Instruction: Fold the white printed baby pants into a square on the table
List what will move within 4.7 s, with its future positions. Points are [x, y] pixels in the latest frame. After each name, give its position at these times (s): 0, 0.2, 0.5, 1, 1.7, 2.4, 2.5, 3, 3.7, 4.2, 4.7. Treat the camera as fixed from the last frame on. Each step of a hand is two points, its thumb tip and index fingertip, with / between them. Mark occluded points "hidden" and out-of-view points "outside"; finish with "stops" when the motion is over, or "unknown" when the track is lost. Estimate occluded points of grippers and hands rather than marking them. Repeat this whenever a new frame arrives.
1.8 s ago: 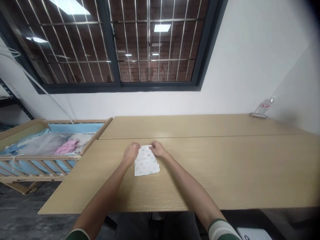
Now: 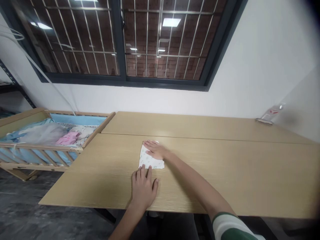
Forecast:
white printed baby pants: [151, 158] [151, 157] [151, 156] [150, 155] [152, 155] [152, 149] [152, 149] [152, 148] [151, 149] [152, 149] [154, 146]
left hand: [155, 178]/[151, 166] [155, 178]/[151, 165] [155, 178]/[151, 165] [141, 168]/[144, 168] [143, 166]/[145, 164] [145, 145]/[143, 145] [145, 145]/[143, 145] [155, 151]/[152, 142] [151, 152]/[145, 143] [154, 158]/[151, 145] [146, 149]/[150, 146]
right hand: [146, 151]/[143, 144] [147, 148]/[144, 140] [148, 145]/[145, 139] [155, 161]/[154, 155] [160, 160]/[158, 160] [159, 143]/[160, 143] [160, 143]/[161, 143] [151, 150]/[150, 142] [154, 150]/[156, 141] [155, 155]/[155, 144] [161, 150]/[157, 143]

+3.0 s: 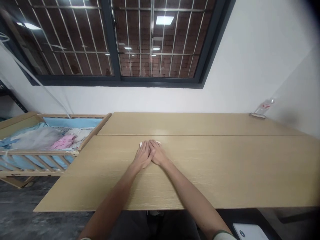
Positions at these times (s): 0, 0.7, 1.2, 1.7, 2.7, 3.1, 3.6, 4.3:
white printed baby pants: [150, 147] [148, 148] [149, 149] [151, 145] [153, 155] stops
left hand: [152, 150]/[149, 142] [149, 151]/[142, 143] [152, 157]/[148, 145] [144, 149]/[147, 145] [148, 154]/[146, 151] [166, 175]/[157, 163] [164, 174]/[155, 162] [147, 157]/[141, 158]
right hand: [148, 149]/[147, 141] [151, 149]/[153, 140] [152, 154]/[152, 143] [158, 149]/[154, 142] [156, 141]/[156, 138] [147, 163]/[139, 155] [150, 154]/[144, 148] [155, 144]/[155, 141]

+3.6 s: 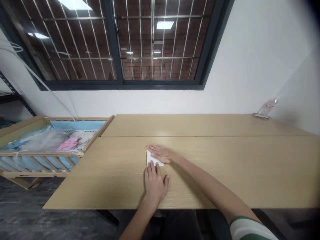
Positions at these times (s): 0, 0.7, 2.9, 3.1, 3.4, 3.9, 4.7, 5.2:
white printed baby pants: [154, 157] [155, 156] hidden [83, 234] [72, 238] [124, 193] [156, 175] [156, 171]
left hand: [166, 174]/[157, 163] [149, 158]/[143, 159] unknown
right hand: [152, 155]/[146, 149] [157, 146]/[157, 143] unknown

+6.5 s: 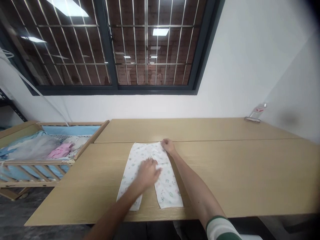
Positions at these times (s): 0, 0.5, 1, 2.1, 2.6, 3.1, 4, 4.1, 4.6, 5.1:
white printed baby pants: [150, 171] [149, 172] [142, 174] [135, 176] [133, 177] [135, 172] [134, 178] [134, 177] [134, 175] [138, 179]
left hand: [159, 167]/[156, 165] [186, 202]/[179, 203] unknown
right hand: [162, 142]/[161, 140] [158, 143]/[161, 143] [150, 137]/[152, 136] [135, 142]/[135, 140] [126, 150]/[126, 147] [122, 205]/[112, 195] [134, 149]/[132, 142] [133, 149]/[132, 141] [138, 221]/[133, 206] [148, 215]/[139, 207]

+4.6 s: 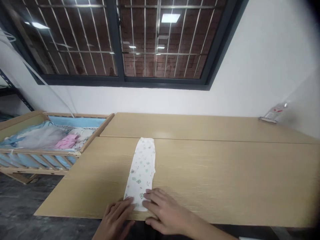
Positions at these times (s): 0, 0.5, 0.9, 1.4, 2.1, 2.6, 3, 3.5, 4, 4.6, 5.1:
white printed baby pants: [142, 173] [147, 179] [148, 165] [148, 159] [149, 157] [149, 160] [149, 161] [148, 158] [151, 161] [153, 158] [154, 155]
left hand: [130, 216]/[135, 206] [127, 220]/[140, 215] [141, 154]/[143, 154] [143, 143]/[145, 144] [154, 185]/[148, 176] [154, 184]/[151, 171] [154, 184]/[150, 170] [140, 173]/[143, 173] [139, 173]/[144, 170] [143, 157]/[143, 159] [145, 150]/[143, 151]
right hand: [147, 223]/[141, 206] [159, 219]/[149, 209] [157, 155]/[154, 154] [154, 145]/[153, 145] [138, 178]/[130, 168] [142, 158]/[137, 150] [142, 150]/[139, 142] [152, 157]/[150, 154] [161, 174]/[157, 170] [160, 161]/[158, 158] [161, 154]/[163, 154]

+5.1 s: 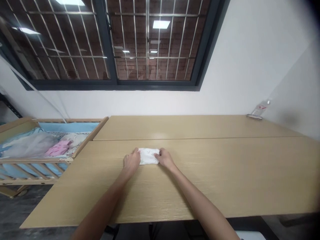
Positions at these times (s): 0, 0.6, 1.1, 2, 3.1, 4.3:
white printed baby pants: [149, 156] [147, 153] [147, 155] [147, 154] [146, 163] [146, 163]
left hand: [139, 152]/[138, 153] [150, 159]/[147, 146] [147, 160]/[141, 149] [139, 158]/[142, 154] [147, 176]/[140, 167] [153, 184]/[148, 170]
right hand: [156, 154]/[157, 154] [145, 160]/[143, 147] [150, 156]/[151, 147] [156, 157]/[150, 150] [141, 152]/[138, 145] [143, 157]/[138, 150]

